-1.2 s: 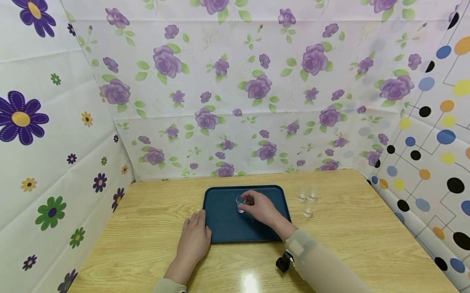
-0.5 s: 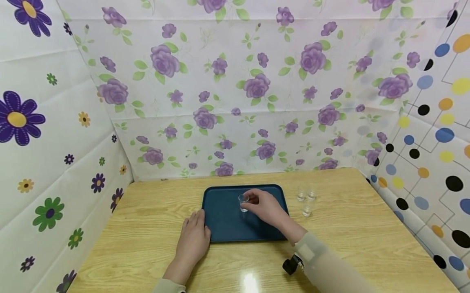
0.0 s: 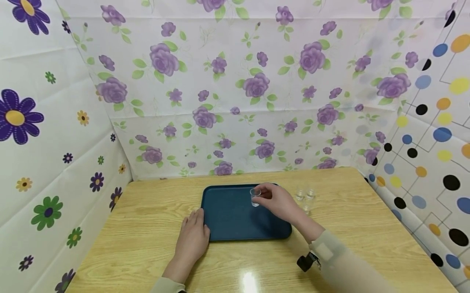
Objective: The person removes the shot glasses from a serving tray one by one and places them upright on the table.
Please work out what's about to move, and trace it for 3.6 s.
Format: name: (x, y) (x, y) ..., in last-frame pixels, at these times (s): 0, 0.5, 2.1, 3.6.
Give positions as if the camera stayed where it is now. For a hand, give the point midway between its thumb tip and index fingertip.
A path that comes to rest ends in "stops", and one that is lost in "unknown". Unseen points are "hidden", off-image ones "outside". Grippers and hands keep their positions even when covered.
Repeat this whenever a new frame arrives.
clear shot glass: (256, 198) (274, 191) (328, 194) (317, 206)
right hand: (250, 194) (269, 188) (321, 189) (310, 201)

